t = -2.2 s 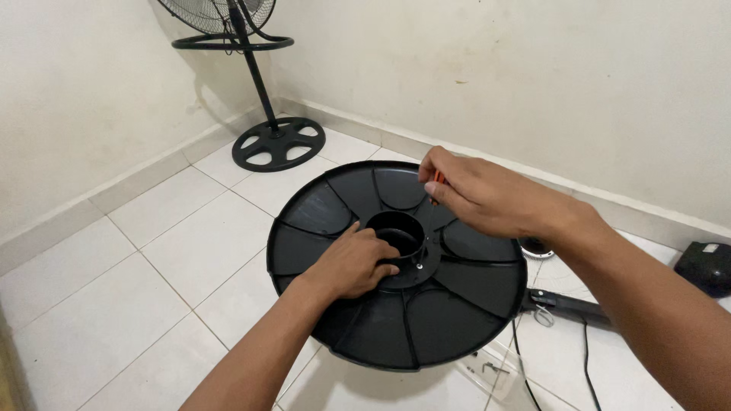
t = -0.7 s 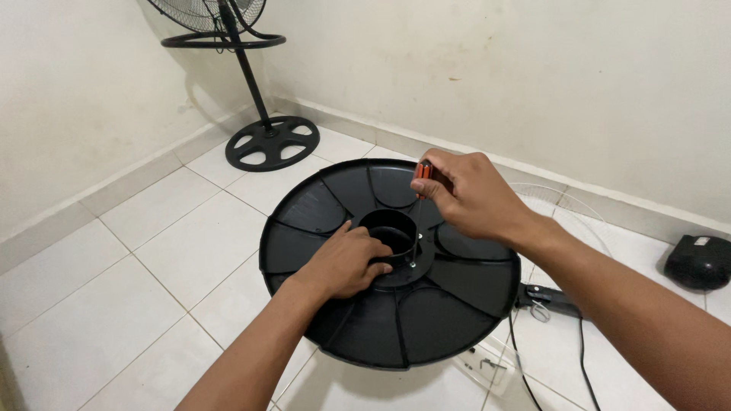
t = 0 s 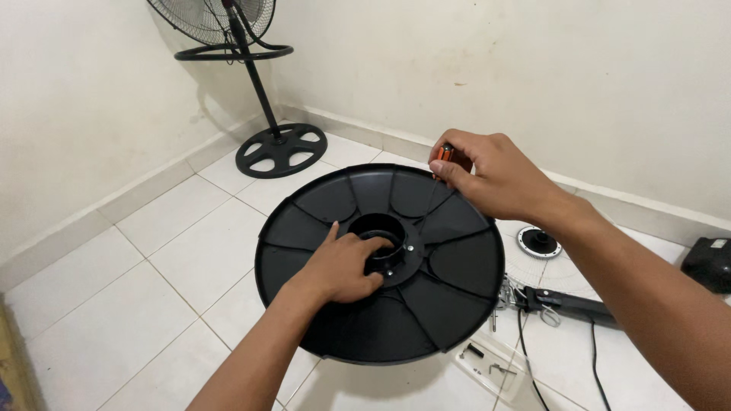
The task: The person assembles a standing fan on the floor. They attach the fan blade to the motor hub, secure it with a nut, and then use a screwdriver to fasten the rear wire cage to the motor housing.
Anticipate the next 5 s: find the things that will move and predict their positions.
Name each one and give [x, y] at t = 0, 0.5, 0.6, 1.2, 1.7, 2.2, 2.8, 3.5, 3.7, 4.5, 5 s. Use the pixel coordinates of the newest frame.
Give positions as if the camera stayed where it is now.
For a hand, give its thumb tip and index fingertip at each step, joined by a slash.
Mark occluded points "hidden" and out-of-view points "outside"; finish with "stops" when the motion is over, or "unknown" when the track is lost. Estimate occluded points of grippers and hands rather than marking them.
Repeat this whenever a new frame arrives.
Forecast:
black round fan base with pole: [379, 259] [381, 259] [383, 260] [385, 262] [388, 262] [388, 262] [390, 264] [389, 265] [393, 264] stops
orange-handled screwdriver: [434, 185] [421, 195] [421, 196] [423, 198] [423, 202] [421, 201] [421, 200] [425, 204] [427, 204] [429, 205] [426, 213]
left hand: [375, 280]/[387, 246] [384, 267]/[390, 252] [383, 267]/[390, 254] [384, 270]/[390, 257] [385, 270]/[392, 257] [384, 271]/[392, 257] [385, 272]/[393, 260] [385, 274]/[393, 262] [389, 274]/[396, 261] [389, 273]/[398, 262] [393, 277]/[401, 268]
right hand: [433, 167]/[436, 171] [419, 182]/[425, 185] [418, 183]/[424, 189] [419, 183]/[423, 191] [420, 182]/[424, 190] [417, 184]/[423, 191] [417, 185]/[416, 181] [413, 193]/[426, 193] [417, 187]/[448, 189] [415, 197]/[445, 184] [416, 204]/[441, 200]

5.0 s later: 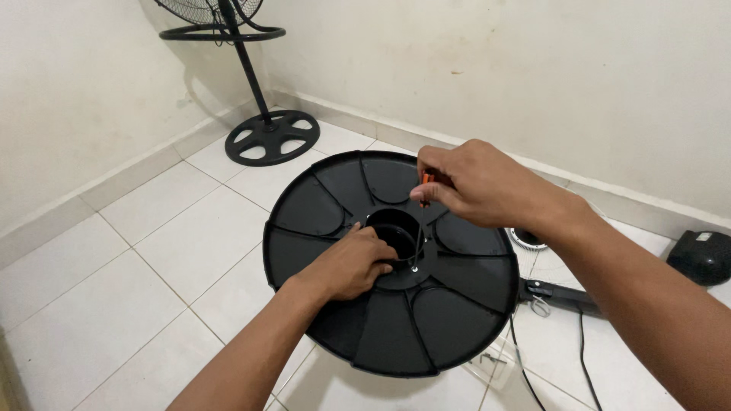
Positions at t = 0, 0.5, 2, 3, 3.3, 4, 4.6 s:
orange-handled screwdriver: [423, 205] [421, 202] [410, 194] [416, 194] [409, 194] [409, 192] [414, 195]
left hand: [388, 270]/[396, 262] [388, 265]/[392, 256] [382, 265]/[386, 255] [385, 267]/[389, 257] [378, 264]/[384, 252] [381, 265]/[384, 255] [382, 275]/[387, 261]
right hand: [413, 196]/[438, 192] [414, 193]/[433, 187] [406, 166]/[397, 163] [404, 166]/[403, 166] [405, 165]/[391, 152] [401, 169]/[409, 160] [405, 167]/[394, 158]

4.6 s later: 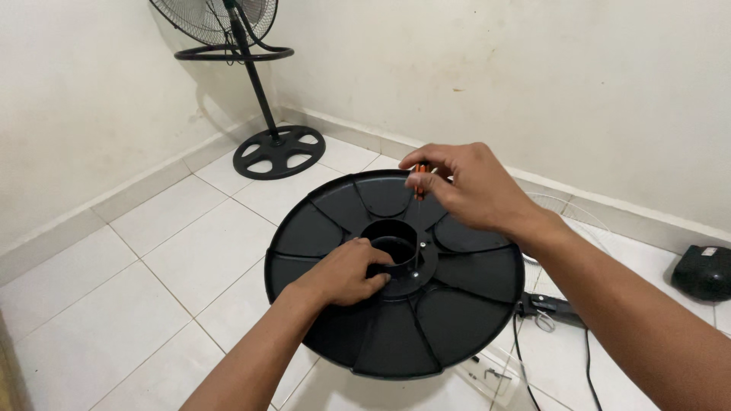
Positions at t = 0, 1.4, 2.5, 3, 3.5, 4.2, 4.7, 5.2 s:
black round fan base with pole: [394, 269] [377, 258] [379, 259] [363, 254] [375, 257] [390, 259] [383, 253] [385, 254]
left hand: [386, 282]/[391, 268] [378, 265]/[386, 248] [379, 266]/[386, 250] [366, 264]/[372, 246] [376, 267]/[383, 250] [392, 270]/[399, 254] [384, 263]/[391, 246] [387, 265]/[393, 249]
right hand: [411, 176]/[401, 167] [421, 171]/[409, 170] [417, 171]/[408, 168] [421, 172]/[420, 162] [418, 183]/[435, 180] [409, 172]/[417, 176] [417, 183]/[428, 172] [431, 173]/[427, 170]

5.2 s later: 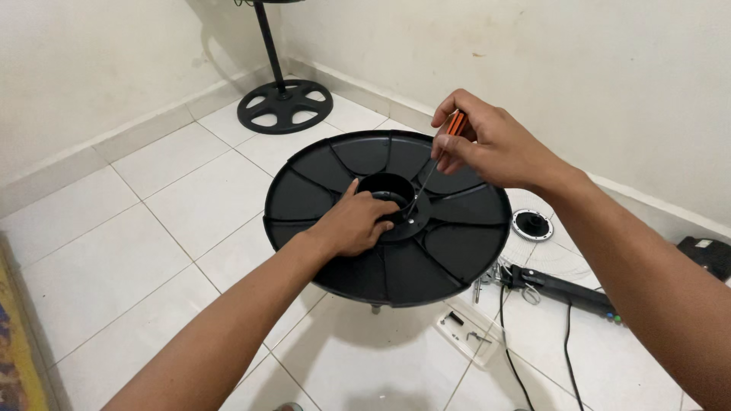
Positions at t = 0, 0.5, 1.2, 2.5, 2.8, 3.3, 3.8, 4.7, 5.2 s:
black round fan base with pole: [387, 216] [386, 212] [393, 212] [392, 213] [391, 213] [392, 210] [394, 213] [403, 219] [398, 218]
left hand: [389, 226]/[396, 211] [387, 223]/[394, 208] [395, 223]/[402, 208] [393, 224]/[401, 208] [391, 223]/[399, 209] [392, 221]/[399, 209] [394, 225]/[401, 215] stops
right hand: [442, 132]/[439, 129] [440, 134]/[439, 126] [440, 135]/[438, 128] [428, 137]/[440, 125] [433, 138]/[432, 124] [439, 133]/[439, 127] [436, 131]/[438, 127] [428, 120]/[433, 127] [427, 131]/[436, 124]

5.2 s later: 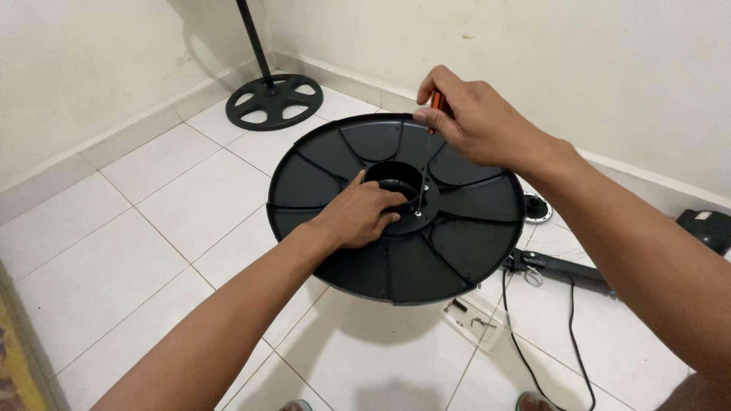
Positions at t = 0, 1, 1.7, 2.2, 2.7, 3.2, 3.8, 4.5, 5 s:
black round fan base with pole: [395, 207] [393, 203] [398, 205] [394, 205] [402, 209] [397, 206] [399, 208] [397, 206] [310, 206]
orange-handled screwdriver: [431, 135] [436, 133] [433, 134] [428, 134] [422, 137] [430, 136] [429, 140] [427, 137] [475, 272]
left hand: [396, 219]/[404, 204] [390, 216]/[399, 202] [395, 219]/[403, 205] [394, 216]/[402, 202] [398, 220]/[406, 205] [394, 216]/[402, 204] [394, 220]/[403, 206] [397, 216]/[403, 202] [301, 189]/[298, 181]
right hand: [420, 114]/[429, 106] [431, 109]/[454, 114] [428, 103]/[438, 109] [430, 111]/[433, 113] [404, 109]/[424, 115] [419, 117]/[443, 122] [419, 123]/[443, 124] [417, 109]/[425, 123] [476, 258]/[471, 251]

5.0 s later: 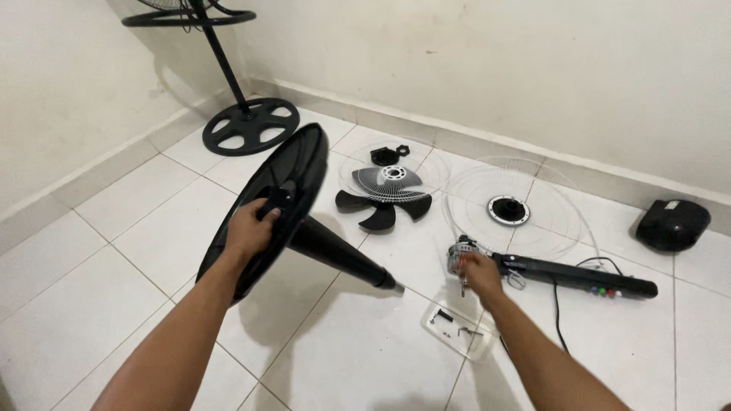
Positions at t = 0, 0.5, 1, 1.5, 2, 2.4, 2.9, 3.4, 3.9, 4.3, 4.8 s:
black round fan base with pole: [291, 225] [319, 266] [345, 250] [369, 289] [364, 285] [365, 280] [292, 266] [303, 259] stops
orange-handled screwdriver: [463, 277] [461, 307] [461, 307] [461, 307] [461, 307] [461, 307] [461, 307] [461, 307] [461, 307] [461, 307] [432, 282]
clear plastic tray of screws: [457, 330] [457, 330] [457, 330] [457, 330] [457, 330] [457, 330] [457, 330] [457, 330] [457, 330] [457, 330] [429, 283]
left hand: [277, 211]/[274, 203] [297, 272]/[298, 264] [253, 318]/[253, 309] [353, 222]/[331, 199] [352, 209]/[337, 191] [359, 212]/[342, 193] [258, 202]/[225, 172] [377, 217]/[382, 187] [405, 278]/[410, 256] [418, 298]/[422, 282] [393, 276]/[397, 255]
right hand: [462, 263]/[457, 256] [455, 223]/[455, 226] [383, 184]/[410, 158] [353, 245]/[365, 212] [378, 259]/[372, 221] [446, 243]/[439, 222] [510, 249]/[503, 232] [542, 248]/[538, 232] [521, 278]/[516, 265] [509, 338]/[515, 325] [469, 315]/[480, 305]

